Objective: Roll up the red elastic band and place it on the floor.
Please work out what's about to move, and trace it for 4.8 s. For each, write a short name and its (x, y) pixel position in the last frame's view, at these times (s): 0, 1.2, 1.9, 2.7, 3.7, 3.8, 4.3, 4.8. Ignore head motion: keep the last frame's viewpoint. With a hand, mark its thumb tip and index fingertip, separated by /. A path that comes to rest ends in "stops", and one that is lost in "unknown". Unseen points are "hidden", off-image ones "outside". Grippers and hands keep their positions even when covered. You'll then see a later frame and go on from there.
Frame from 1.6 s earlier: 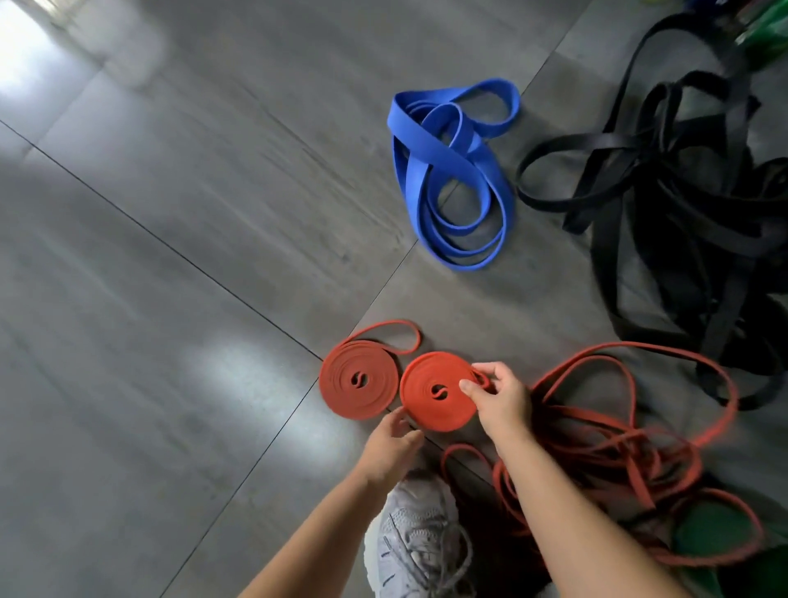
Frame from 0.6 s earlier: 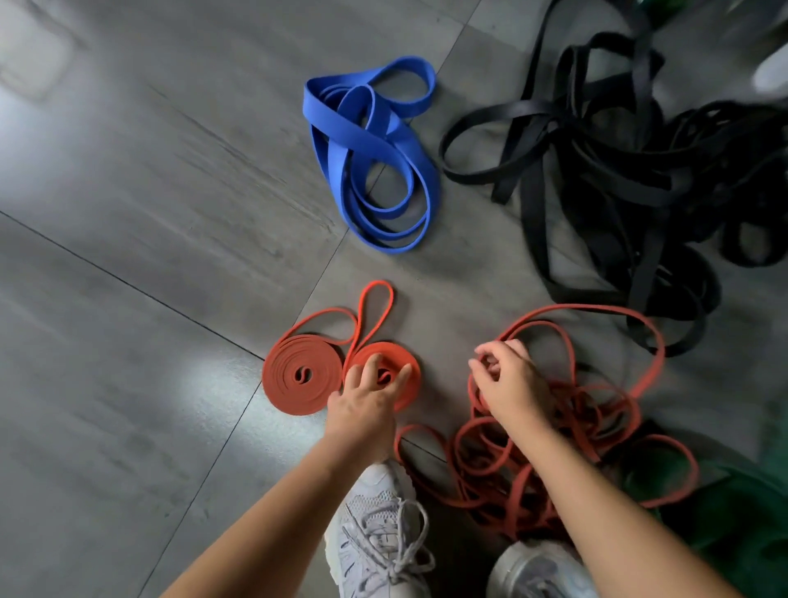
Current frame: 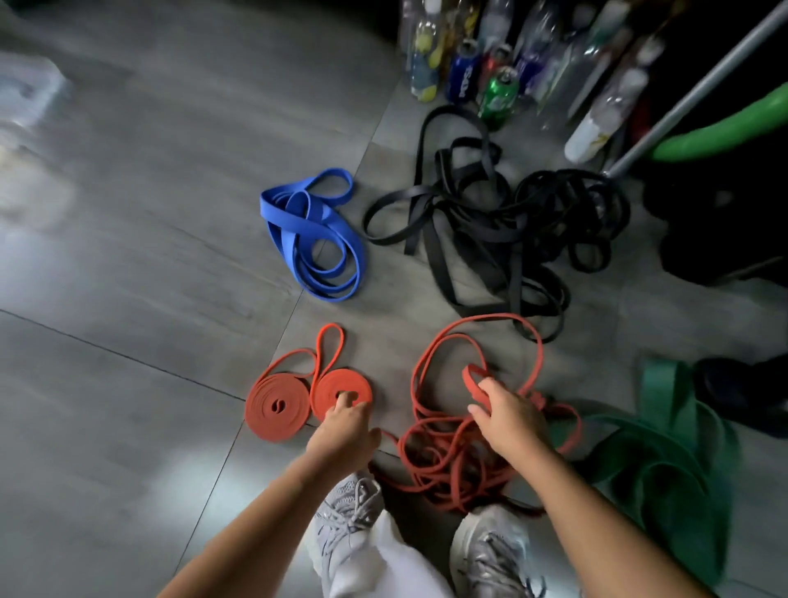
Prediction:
red elastic band: (478, 380) hidden hidden hidden hidden hidden outside hidden

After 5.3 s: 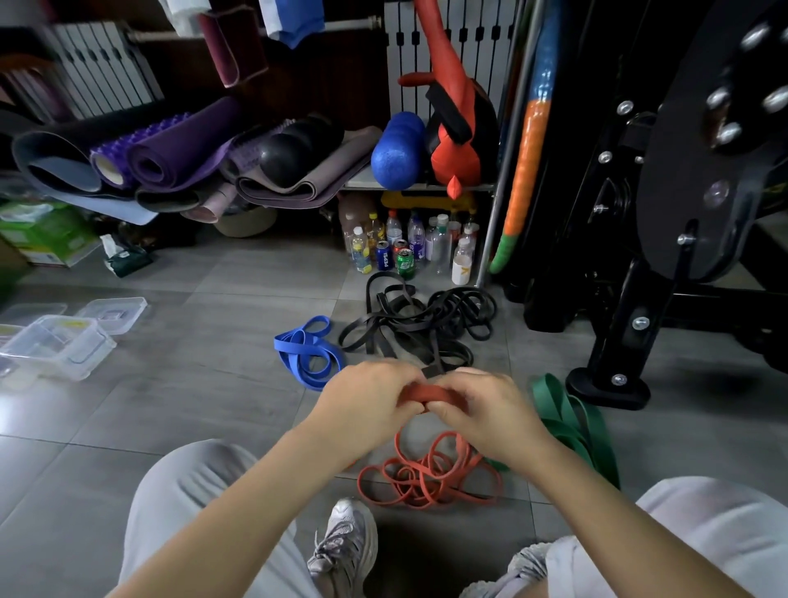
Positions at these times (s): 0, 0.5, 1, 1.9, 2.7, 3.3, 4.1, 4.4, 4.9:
red elastic band: (430, 395) (426, 376) (420, 379) (422, 358) (430, 358) (429, 381) (428, 355) (425, 373) (418, 384)
left hand: (423, 397)/(423, 381) (420, 378)/(428, 361) (424, 384)/(426, 369) (425, 366)/(425, 348) (428, 364)/(433, 351) (426, 375)/(427, 365) (409, 355)/(416, 347) (411, 378)/(413, 375) (421, 377)/(429, 369)
right hand: (430, 400)/(424, 389) (428, 396)/(428, 382) (427, 393)/(422, 386) (433, 374)/(432, 366) (441, 379)/(435, 363) (431, 387)/(429, 373) (444, 379)/(445, 357) (444, 385)/(436, 368) (432, 401)/(427, 383)

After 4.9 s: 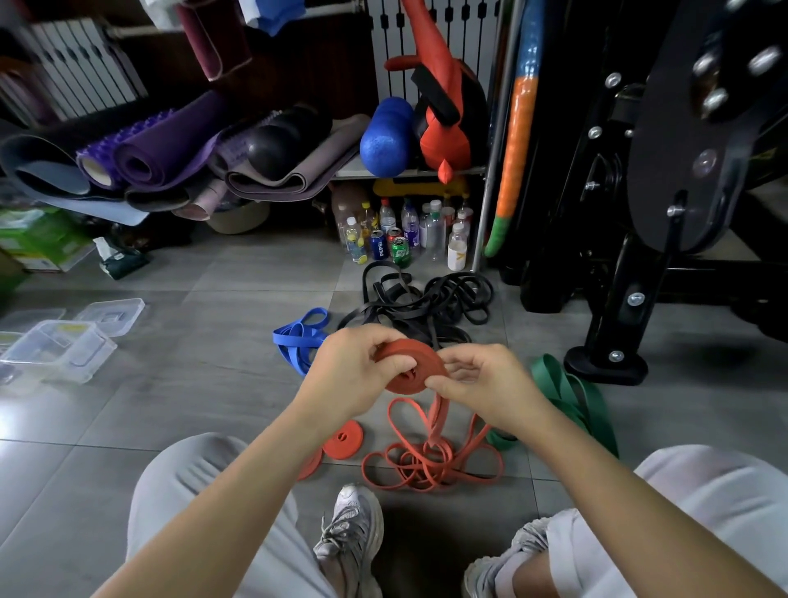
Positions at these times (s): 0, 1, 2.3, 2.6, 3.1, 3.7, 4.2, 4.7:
red elastic band: (410, 366) (410, 367) (405, 349) (403, 318) (412, 364) (400, 333) (410, 368) (417, 354)
left hand: (413, 359)/(420, 350) (400, 363)/(408, 353) (389, 344)/(401, 308) (387, 320)/(382, 285) (396, 357)/(427, 315) (391, 333)/(395, 282) (411, 361)/(418, 329) (390, 371)/(389, 350)
right hand: (424, 382)/(419, 365) (423, 377)/(418, 363) (424, 368)/(424, 351) (432, 337)/(427, 319) (417, 356)/(413, 344) (422, 345)/(422, 321) (419, 376)/(417, 359) (431, 355)/(430, 331)

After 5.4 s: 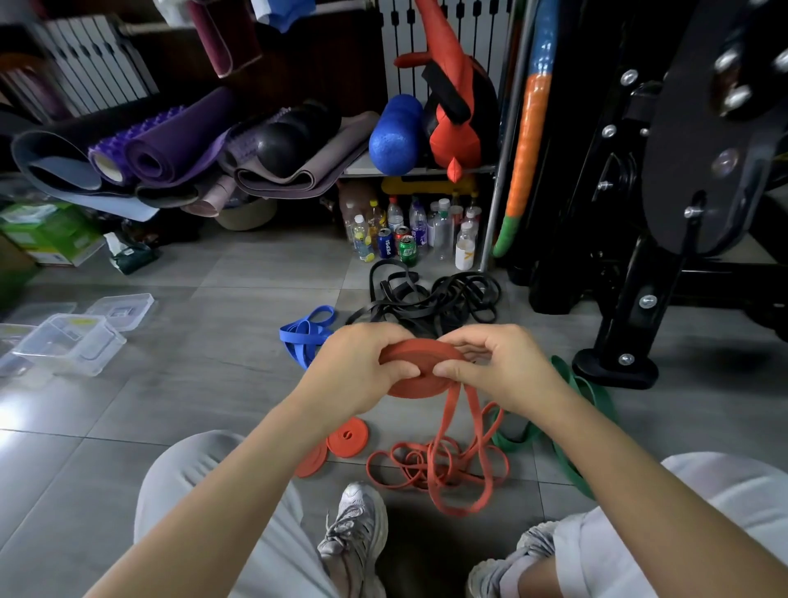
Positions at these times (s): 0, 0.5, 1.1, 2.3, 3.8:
red elastic band: (421, 367) (410, 329) (405, 395) (413, 385) (340, 331)
left hand: (416, 364)/(422, 349) (398, 333)/(398, 310) (427, 389)/(430, 372) (414, 369)/(421, 363) (327, 311)/(333, 297)
right hand: (430, 372)/(425, 348) (437, 346)/(435, 326) (421, 392)/(415, 381) (414, 383)/(416, 370) (451, 449)/(447, 446)

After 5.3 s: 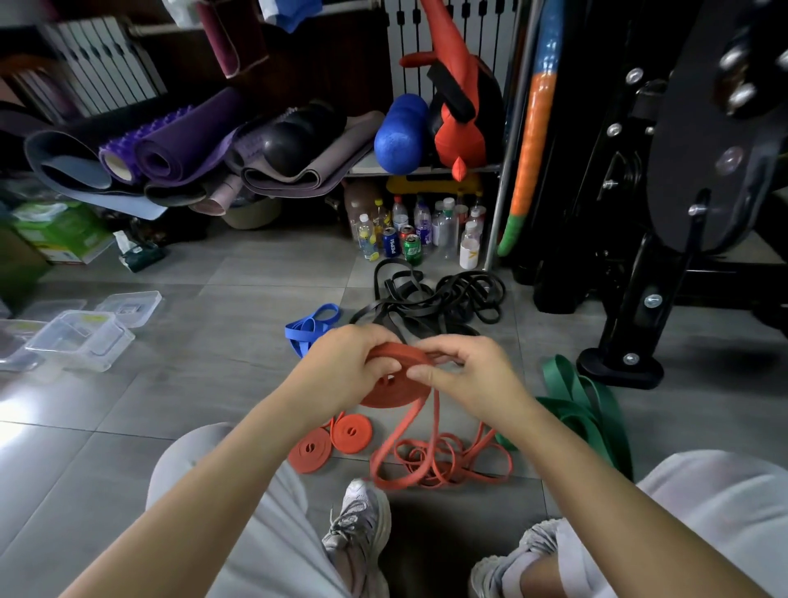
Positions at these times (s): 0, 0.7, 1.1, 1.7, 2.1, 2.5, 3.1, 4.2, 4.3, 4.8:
red elastic band: (396, 375) (401, 366) (412, 368) (399, 339) (404, 336) (412, 344) (412, 355) (384, 306) (376, 302) (350, 277)
left hand: (396, 357)/(405, 347) (401, 347)/(408, 336) (414, 360)/(421, 332) (394, 325)/(389, 302) (396, 323)/(386, 302) (402, 334)/(386, 308) (409, 343)/(409, 317) (374, 291)/(371, 278) (365, 288)/(361, 274) (339, 265)/(336, 259)
right hand: (406, 374)/(400, 348) (433, 371)/(429, 353) (420, 368)/(417, 349) (432, 352)/(434, 331) (436, 346)/(437, 328) (439, 348)/(440, 332) (429, 359)/(425, 335) (431, 300)/(424, 288) (424, 290)/(415, 286) (385, 271)/(381, 262)

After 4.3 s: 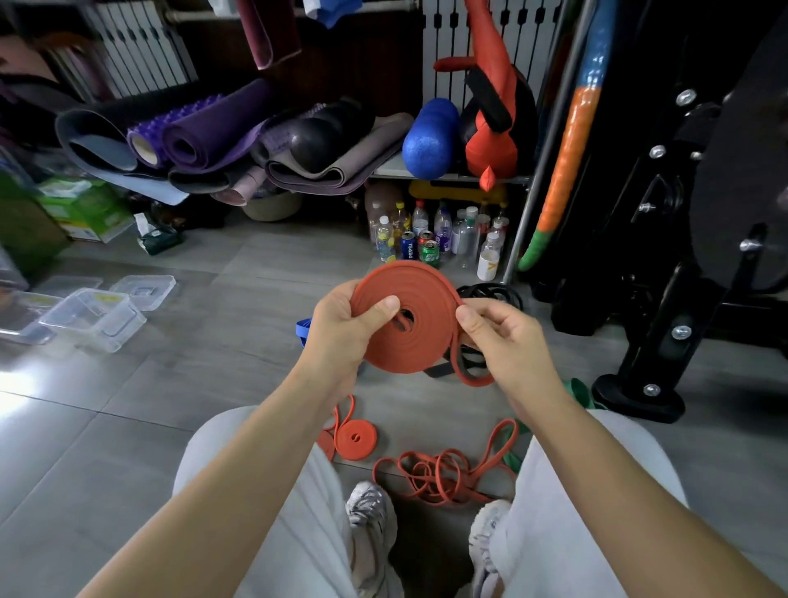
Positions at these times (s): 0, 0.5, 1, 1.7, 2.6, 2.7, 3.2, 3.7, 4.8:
red elastic band: (405, 317) (372, 280) (377, 337) (381, 400) (386, 402) (385, 403) (387, 411) stops
red elastic band: (443, 475) (443, 475) (443, 475) (443, 475) (443, 475) (443, 475) (443, 475) (432, 484) (466, 311)
left hand: (394, 301)/(390, 285) (365, 272)/(361, 265) (368, 325)/(368, 335) (363, 392)/(368, 395) (355, 384)/(375, 396) (353, 385)/(373, 397) (365, 394)/(371, 406) (404, 465)/(403, 459) (475, 245)/(471, 236)
right hand: (457, 309)/(448, 305) (411, 282)/(408, 272) (400, 338)/(395, 334) (404, 411)/(406, 411) (408, 411)/(408, 406) (407, 412)/(409, 407) (411, 413)/(413, 410) (436, 462)/(436, 458) (475, 284)/(466, 265)

